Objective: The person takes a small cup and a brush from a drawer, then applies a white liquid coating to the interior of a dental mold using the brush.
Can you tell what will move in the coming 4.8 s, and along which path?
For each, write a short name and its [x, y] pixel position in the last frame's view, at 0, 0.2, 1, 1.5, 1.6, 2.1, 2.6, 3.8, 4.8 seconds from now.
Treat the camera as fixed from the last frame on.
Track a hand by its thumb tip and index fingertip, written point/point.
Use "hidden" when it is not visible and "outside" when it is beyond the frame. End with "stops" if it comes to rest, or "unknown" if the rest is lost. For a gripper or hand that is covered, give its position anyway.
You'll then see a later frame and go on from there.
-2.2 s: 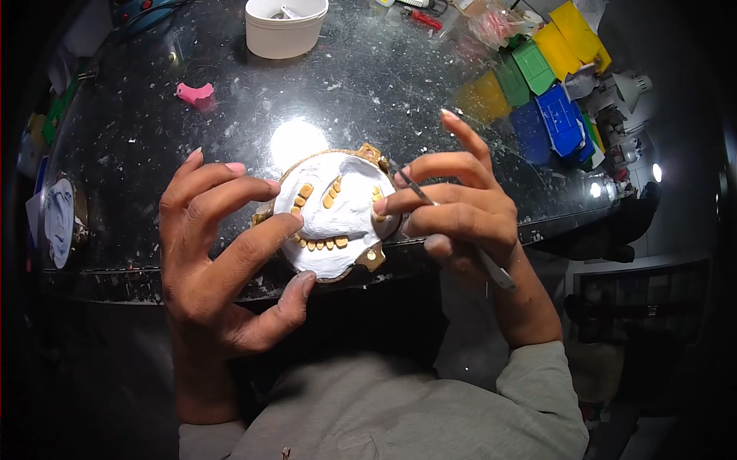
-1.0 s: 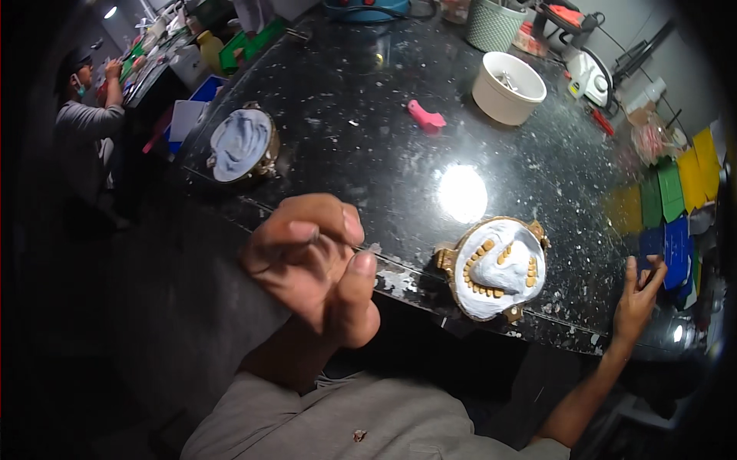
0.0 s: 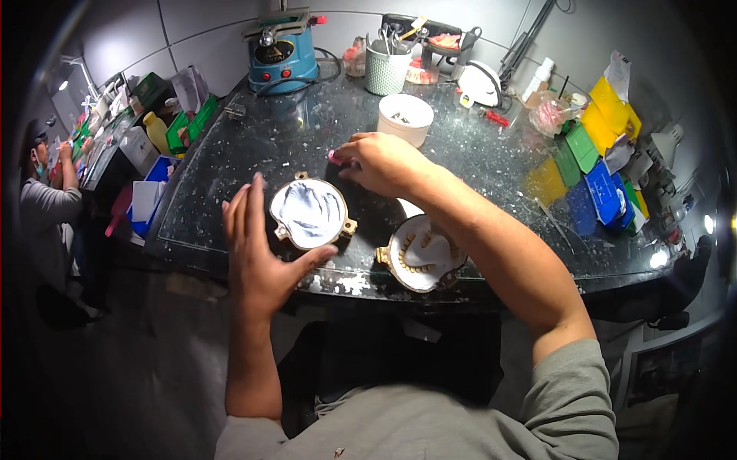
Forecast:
pink wax piece: [337, 158] [330, 135] [314, 98] stops
gray and white drawer: hidden hidden hidden [184, 278] [184, 278] [175, 275] [165, 283] [151, 320] [151, 320]
left hand: [328, 245]/[260, 176] [215, 305]/[191, 285] [346, 336]/[345, 322] [193, 302]/[194, 298] [162, 280]/[168, 276] [145, 253]/[156, 255] [142, 288]/[145, 294] [187, 273]/[174, 262] [149, 269]/[146, 264]
right hand: [345, 169]/[343, 156] [338, 134]/[340, 131] [378, 75]/[395, 62] [396, 99]/[413, 65] [405, 123]/[416, 74] [411, 440]/[375, 410] [369, 364]/[359, 337] [369, 359]/[358, 333] [371, 353]/[364, 331]

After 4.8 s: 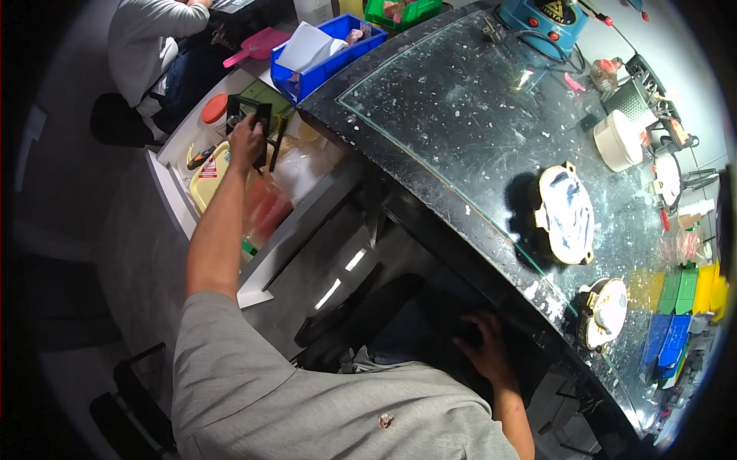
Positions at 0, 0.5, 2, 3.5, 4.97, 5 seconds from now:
black metal flask press: [256, 121] [211, 118] [307, 49] [333, 34] [333, 55] [331, 56]
left hand: [263, 119]/[261, 112] [200, 73]/[207, 77] [335, 14]/[330, 25] [302, 31]/[302, 60] [329, 29]/[347, 49] [330, 31]/[347, 50]
right hand: [457, 340]/[466, 317] [456, 339]/[466, 317] [459, 340]/[469, 320] [460, 340]/[472, 320] [474, 334]/[483, 319] [473, 335]/[483, 319]

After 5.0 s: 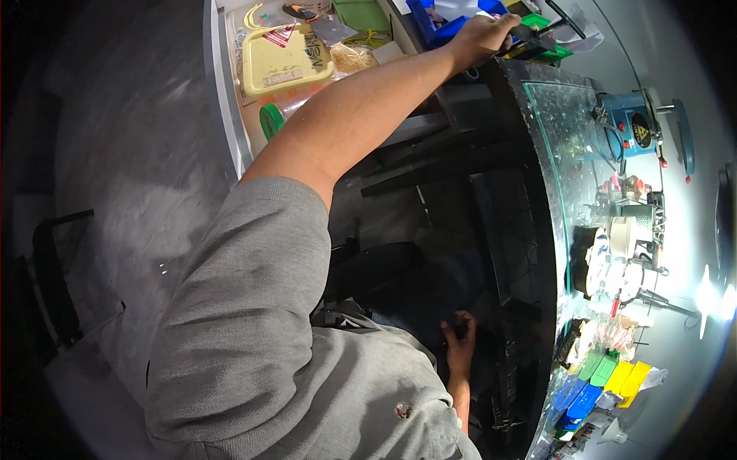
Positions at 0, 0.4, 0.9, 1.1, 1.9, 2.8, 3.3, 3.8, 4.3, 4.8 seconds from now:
black metal flask press: [521, 44] [515, 37] [505, 40] stops
cream silicone mixing cup: hidden hidden [404, 68] [381, 58] [602, 180] [593, 185] stops
plastic tub with yellow lid: [286, 60] [286, 60] [286, 60] [286, 60] [286, 60] [292, 58] [296, 28] [300, 0] stops
green-lidded jar of pink powder: [281, 120] [281, 120] [281, 120] [281, 120] [281, 120] [281, 120] [281, 120] [281, 120] [281, 120] [291, 80]
left hand: [517, 21]/[510, 41] [499, 9]/[499, 22] [399, 62]/[394, 48] [391, 47]/[384, 41] [593, 197]/[605, 168] [281, 45]/[255, 45] [259, 10]/[248, 21] [267, 17]/[258, 32] [269, 61]/[266, 56] [302, 59]/[297, 36]

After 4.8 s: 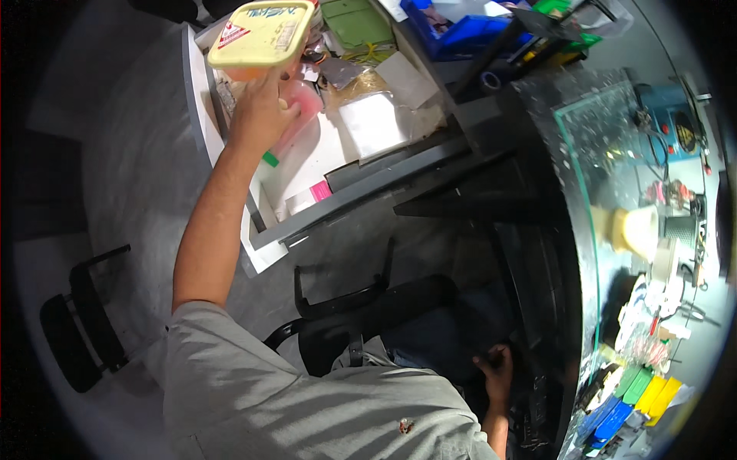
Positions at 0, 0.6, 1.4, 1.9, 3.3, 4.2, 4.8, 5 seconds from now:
green-lidded jar of pink powder: [290, 121] [271, 123] stops
white bottle with pink label: [306, 199] [317, 194] [294, 183] [294, 183] [294, 183] [294, 183] hidden hidden
clear plastic bags: [371, 120] [371, 120] [380, 120] [378, 134] [414, 174] stops
translucent bottle of pale pink powder: hidden hidden hidden hidden [376, 88] [586, 335] [691, 324] [676, 321]
left hand: [296, 97]/[285, 72] [321, 186]/[328, 154] [388, 136]/[404, 99] [360, 124]/[357, 121] [379, 85]/[371, 72] [581, 370]/[588, 294] [399, 101]/[399, 88] [407, 108]/[414, 86]
right hand: [474, 359]/[491, 352] [479, 351]/[495, 337] [474, 350]/[491, 340] [476, 347]/[493, 337] [472, 336]/[483, 327] [585, 375]/[626, 336] unknown

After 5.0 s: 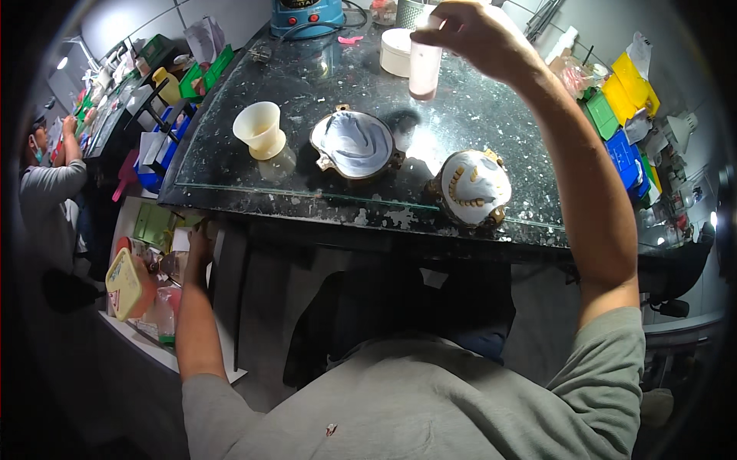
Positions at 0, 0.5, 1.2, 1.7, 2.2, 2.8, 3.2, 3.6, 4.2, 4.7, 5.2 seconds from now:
cream silicone mixing cup: [259, 130] [259, 130] [259, 130] [259, 130] [259, 130] [259, 158] [337, 314] [391, 289] [334, 271] [319, 284] [320, 285]
translucent bottle of pale pink powder: [425, 58] [418, 78] [425, 73] [432, 77] [452, 71] [457, 118] stops
metal air blow gun: hidden hidden hidden hidden hidden hidden hidden [586, 280] [468, 331] [396, 308] [396, 307]
left hand: [217, 229]/[208, 215] [211, 242]/[201, 226] [157, 254]/[162, 244] [151, 256]/[158, 242] [176, 244]/[148, 239] [268, 162]/[256, 122] [357, 331]/[341, 294] [395, 296]/[397, 268] [332, 275]/[330, 254] [329, 285]/[317, 269] [322, 283]/[318, 268]
right hand: [417, 37]/[436, 24] [419, 57]/[434, 43] [430, 51]/[435, 43] [445, 54]/[447, 44] [447, 88]/[445, 72] [502, 109]/[523, 70] [502, 290]/[515, 271] [582, 272]/[583, 264] [460, 343]/[457, 321] [386, 311]/[394, 301] [384, 314]/[392, 305]

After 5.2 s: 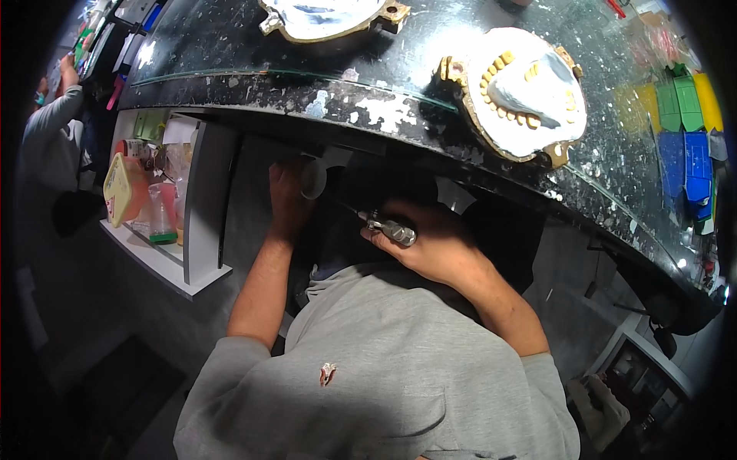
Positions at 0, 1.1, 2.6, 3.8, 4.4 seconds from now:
cream silicone mixing cup: [311, 178] [303, 171] [299, 159] [292, 166] [300, 170]
metal air blow gun: [386, 228] [365, 218] [371, 207] [375, 219] [405, 226]
left hand: [316, 176]/[311, 158] [297, 150]/[307, 153] [306, 162]/[304, 149] [292, 152]/[299, 152] [319, 171]/[300, 148]
right hand: [367, 234]/[383, 222] [348, 224]/[362, 213] [354, 214]/[369, 206] [354, 230]/[371, 208] [385, 237]/[400, 211]

